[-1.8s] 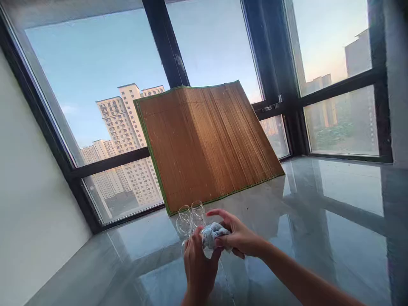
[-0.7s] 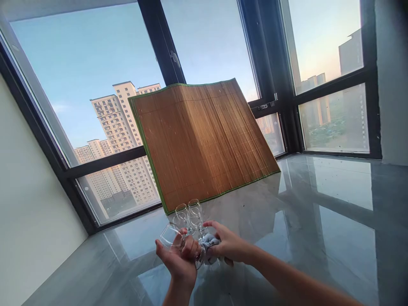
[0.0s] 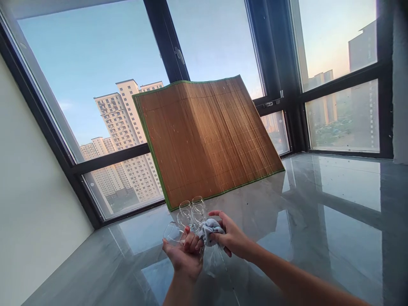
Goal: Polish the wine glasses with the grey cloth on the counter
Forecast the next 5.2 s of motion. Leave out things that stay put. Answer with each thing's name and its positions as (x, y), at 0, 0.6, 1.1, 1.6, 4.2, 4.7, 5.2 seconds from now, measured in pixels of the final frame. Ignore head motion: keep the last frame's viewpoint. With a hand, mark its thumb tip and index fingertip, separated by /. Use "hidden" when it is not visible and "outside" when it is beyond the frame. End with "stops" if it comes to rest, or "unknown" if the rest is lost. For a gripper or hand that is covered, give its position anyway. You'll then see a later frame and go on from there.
grey cloth: (210, 231) (211, 244) (212, 235) (213, 237) hidden (239, 225) (234, 239)
clear wine glass: (180, 237) (179, 239) (181, 236) (184, 230) hidden (221, 224) (223, 223)
left hand: (169, 236)/(184, 230) (168, 239)/(179, 232) (164, 238)/(180, 230) (167, 228)/(185, 225) (218, 235)/(213, 223) (219, 235)/(220, 237) (218, 236)/(217, 228)
right hand: (209, 235)/(210, 217) (209, 253)/(207, 231) (208, 240)/(209, 222) (211, 242)/(209, 226) unknown

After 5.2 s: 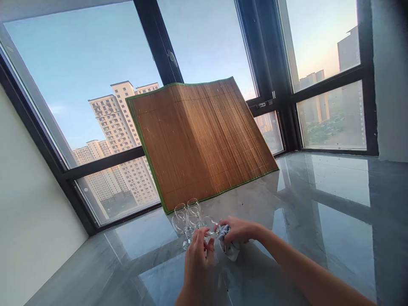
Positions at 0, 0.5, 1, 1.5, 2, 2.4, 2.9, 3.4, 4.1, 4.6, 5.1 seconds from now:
grey cloth: (228, 241) (226, 225) (235, 231) (244, 238) (241, 235) (225, 233) (218, 230) (218, 227) (220, 215) (218, 221) (213, 226)
clear wine glass: (212, 228) (224, 207) (224, 200) stops
clear wine glass: (200, 226) (200, 226) (200, 226) (200, 226) (200, 226) (202, 229) (202, 229) (203, 231) (218, 240) (210, 237) (207, 236)
left hand: (212, 239)/(212, 231) (209, 236)/(203, 223) (207, 237)/(204, 226) (204, 237)/(206, 243) (204, 236)/(197, 234) (204, 232)/(202, 230) (201, 230)/(202, 231) (209, 232)/(205, 228) (222, 245)/(216, 241) (218, 240)/(209, 248) (213, 238)/(206, 243)
right hand: (226, 243)/(219, 237) (224, 224)/(224, 222) unknown

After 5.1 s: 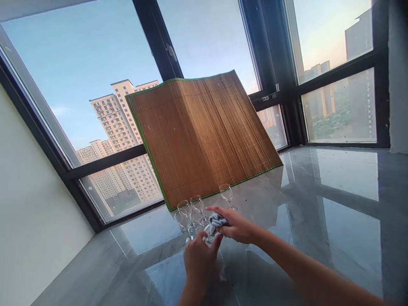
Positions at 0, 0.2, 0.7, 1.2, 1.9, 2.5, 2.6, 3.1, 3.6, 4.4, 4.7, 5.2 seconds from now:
grey cloth: (216, 223) (218, 227) (217, 224) (219, 227) (216, 225) (215, 226) (217, 227) (216, 233) (218, 238) (214, 213) (215, 211) (211, 238)
clear wine glass: (210, 233) (211, 232) (209, 230) (210, 229) (208, 233) (208, 232) (209, 233) (211, 238) (213, 241) (199, 229) (192, 239) (178, 229)
left hand: (216, 234)/(209, 240) (216, 234)/(210, 239) (215, 234)/(206, 232) (216, 235)/(202, 227) (213, 235)/(204, 245) (215, 237)/(203, 239) (217, 238)/(204, 238) (219, 241)/(210, 239) (223, 247)/(210, 239) (204, 225)/(203, 235) (173, 223)/(192, 227) (160, 229)/(181, 224)
right hand: (219, 229)/(206, 211) (218, 216)/(208, 210) (219, 221)/(209, 205) (222, 226)/(207, 207) (216, 222)/(207, 211) (218, 227)/(208, 208) (219, 228)/(208, 208) (221, 231)/(206, 211) (226, 242)/(207, 216) (214, 220)/(212, 198) (217, 218)/(214, 198) (212, 244)/(205, 224)

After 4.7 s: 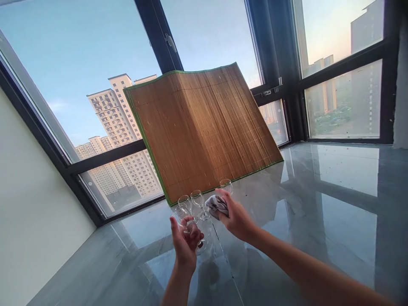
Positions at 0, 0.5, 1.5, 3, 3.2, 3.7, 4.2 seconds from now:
grey cloth: (216, 206) (212, 232) (213, 218) (219, 225) (221, 231) (217, 238) (216, 246)
clear wine glass: (193, 232) (179, 223) (178, 229) (201, 227) (202, 231) (202, 229) (203, 224)
left hand: (174, 217)/(193, 221) (161, 223)/(182, 218) (168, 226)/(181, 218) (204, 218)/(202, 218) (203, 218)/(204, 223) (202, 217)/(201, 219) (193, 218)/(199, 227)
right hand: (218, 212)/(215, 193) (212, 238)/(206, 218) (213, 214)/(212, 209) (218, 219)/(218, 213) (221, 226)/(222, 221) (216, 251)/(216, 232) (221, 253)/(207, 238)

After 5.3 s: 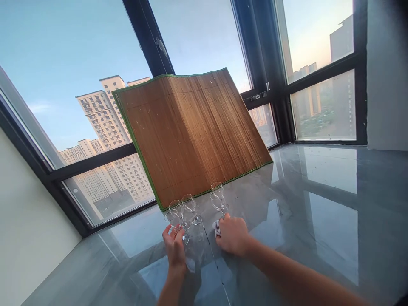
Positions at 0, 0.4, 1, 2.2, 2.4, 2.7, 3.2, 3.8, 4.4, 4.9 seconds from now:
grey cloth: (219, 228) (223, 221) (206, 230) (203, 223) (203, 225) (201, 228) (201, 231) stops
clear wine glass: (221, 207) (226, 201) stops
clear wine glass: (177, 224) (180, 225) (192, 223) (196, 229) (196, 230) stops
left hand: (181, 227)/(172, 225) (186, 227)/(179, 224) (193, 232)/(188, 221) (198, 238)/(197, 223) (197, 240)/(197, 225) (195, 239)/(194, 227) (196, 242)/(193, 229) (196, 242)/(195, 230) (197, 241)/(198, 228) (196, 246)/(200, 230)
right hand: (219, 235)/(222, 231) (225, 228)/(226, 223) (207, 240)/(201, 213) (211, 227)/(202, 209) (209, 229)/(201, 211) (206, 233)/(200, 213) (206, 244)/(198, 215) (205, 240)/(197, 216) (206, 240)/(196, 214) (205, 234)/(195, 219)

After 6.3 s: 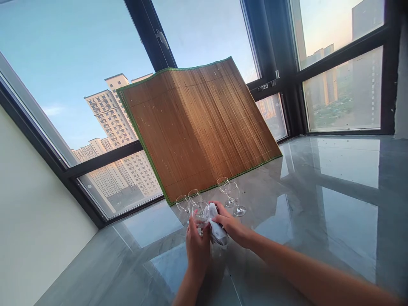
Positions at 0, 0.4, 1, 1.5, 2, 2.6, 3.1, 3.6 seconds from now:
grey cloth: (215, 224) (213, 226) (209, 203) (213, 214) (220, 204) (216, 215) (214, 233) (215, 222)
clear wine glass: (200, 220) (199, 216) (207, 219) (216, 228) (221, 226) (199, 212) (187, 219) (198, 222)
left hand: (205, 222)/(197, 211) (201, 223)/(192, 211) (207, 230)/(205, 215) (214, 240)/(220, 235) (214, 234)/(217, 217) (205, 221)/(199, 213) (196, 221)/(196, 219) (205, 220)/(200, 220)
right hand: (215, 219)/(209, 205) (215, 229)/(208, 206) (220, 216)/(207, 208) (220, 221)/(205, 198) (224, 206)/(218, 188) (220, 212)/(215, 197) (217, 232)/(207, 217) (219, 221)/(211, 202)

